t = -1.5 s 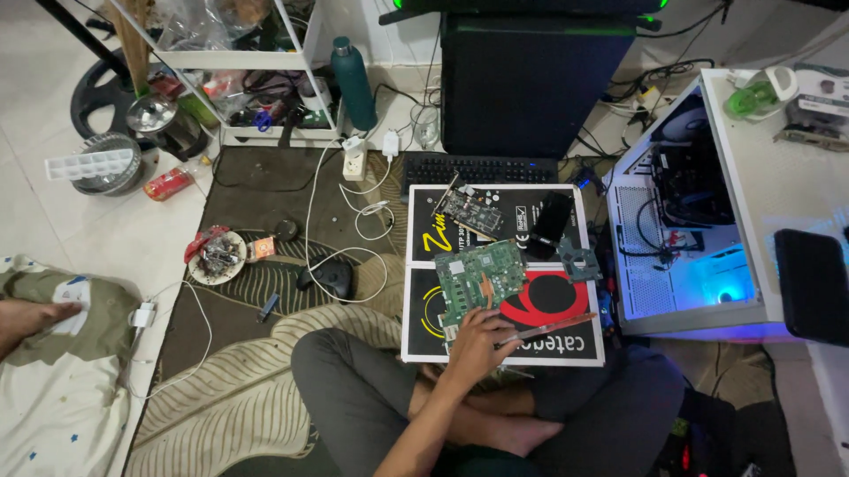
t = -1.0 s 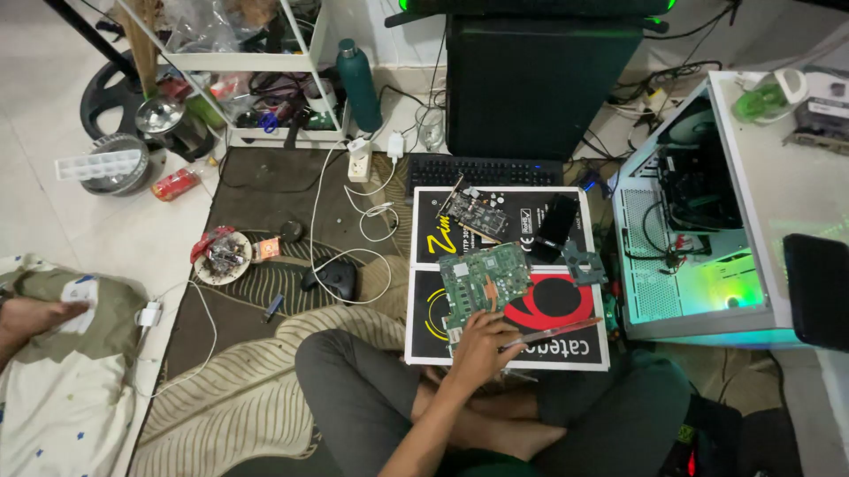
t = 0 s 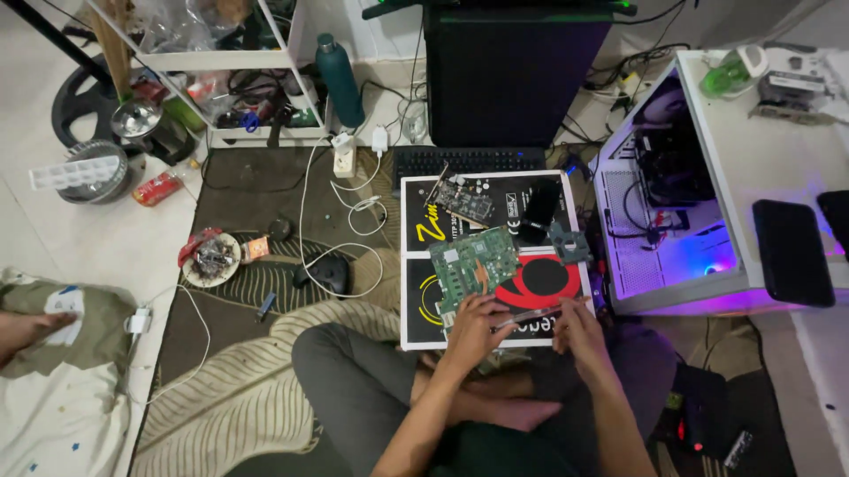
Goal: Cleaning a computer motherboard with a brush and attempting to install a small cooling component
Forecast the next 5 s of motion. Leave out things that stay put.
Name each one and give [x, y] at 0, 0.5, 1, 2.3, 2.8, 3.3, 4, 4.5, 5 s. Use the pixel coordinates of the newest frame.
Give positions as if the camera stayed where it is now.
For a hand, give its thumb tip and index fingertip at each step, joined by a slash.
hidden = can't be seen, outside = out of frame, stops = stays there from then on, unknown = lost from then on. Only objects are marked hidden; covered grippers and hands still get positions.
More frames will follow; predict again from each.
right hand: [566, 303]/[560, 300] [555, 302]/[556, 295] [573, 300]/[580, 295] [570, 300]/[579, 292] [590, 298]/[601, 292] [576, 298]/[586, 292] [583, 295]/[591, 288] [567, 299]/[575, 293] [574, 292]/[581, 286]

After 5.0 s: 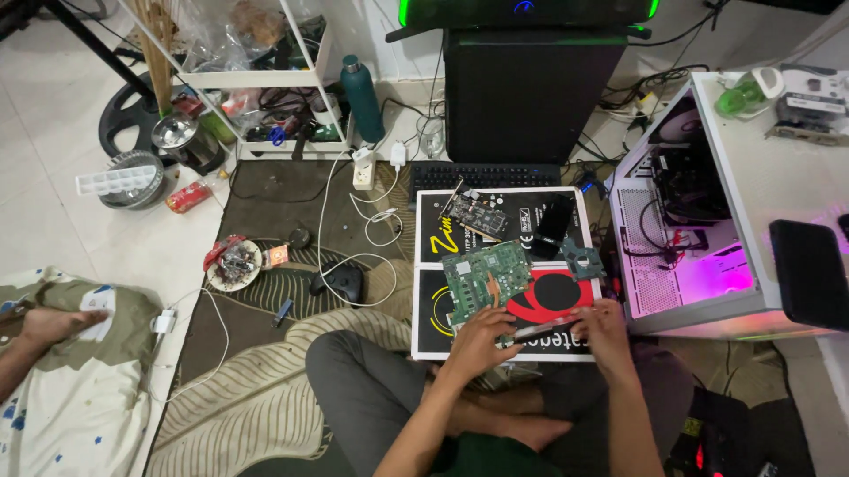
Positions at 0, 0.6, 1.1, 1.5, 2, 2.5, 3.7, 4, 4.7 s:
right hand: [585, 307]/[593, 302] [577, 304]/[585, 298] [575, 311]/[582, 304] [585, 304]/[593, 300] [571, 310]/[578, 304] [580, 308]/[584, 304] [579, 306]/[585, 301] [578, 307]/[585, 301] [567, 312]/[574, 306]

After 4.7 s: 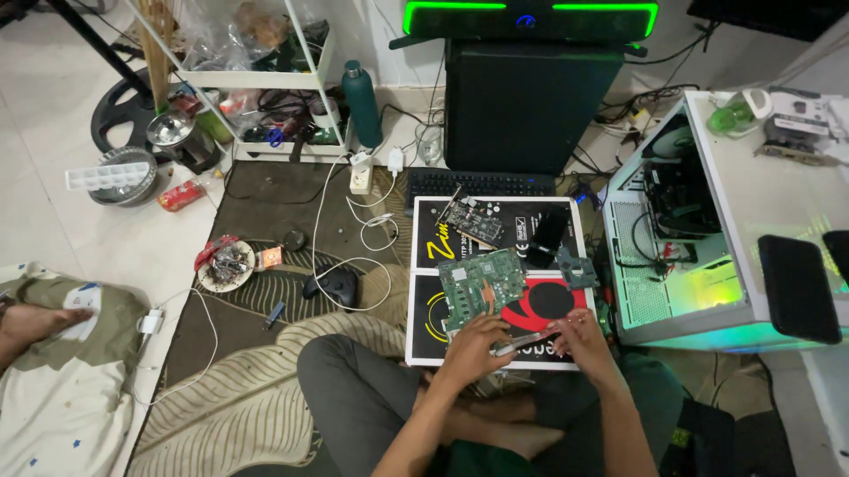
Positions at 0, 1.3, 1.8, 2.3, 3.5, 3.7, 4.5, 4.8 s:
right hand: [561, 320]/[568, 315] [567, 320]/[575, 317] [568, 317]/[576, 315] [568, 319]/[577, 316] [573, 318]/[580, 319] [579, 320]/[588, 318] [586, 320]/[599, 321] [587, 320]/[597, 319]

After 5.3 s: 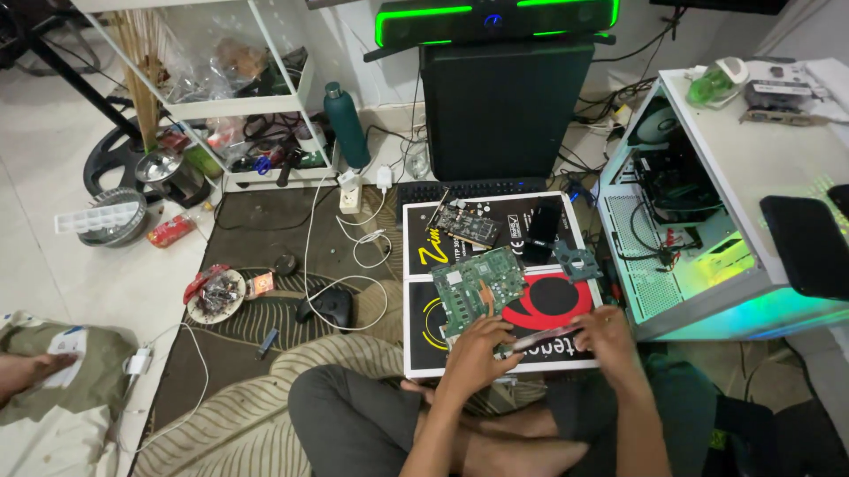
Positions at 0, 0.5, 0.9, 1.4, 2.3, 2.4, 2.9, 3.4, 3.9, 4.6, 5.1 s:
right hand: [582, 316]/[595, 314] [575, 316]/[586, 315] [584, 311]/[597, 311] [592, 312]/[602, 308] [582, 314]/[595, 315] [567, 322]/[576, 317] [586, 319]/[600, 318] [592, 315]/[602, 314] [594, 309]/[606, 309] [569, 322]/[579, 318] [572, 323]/[581, 319]

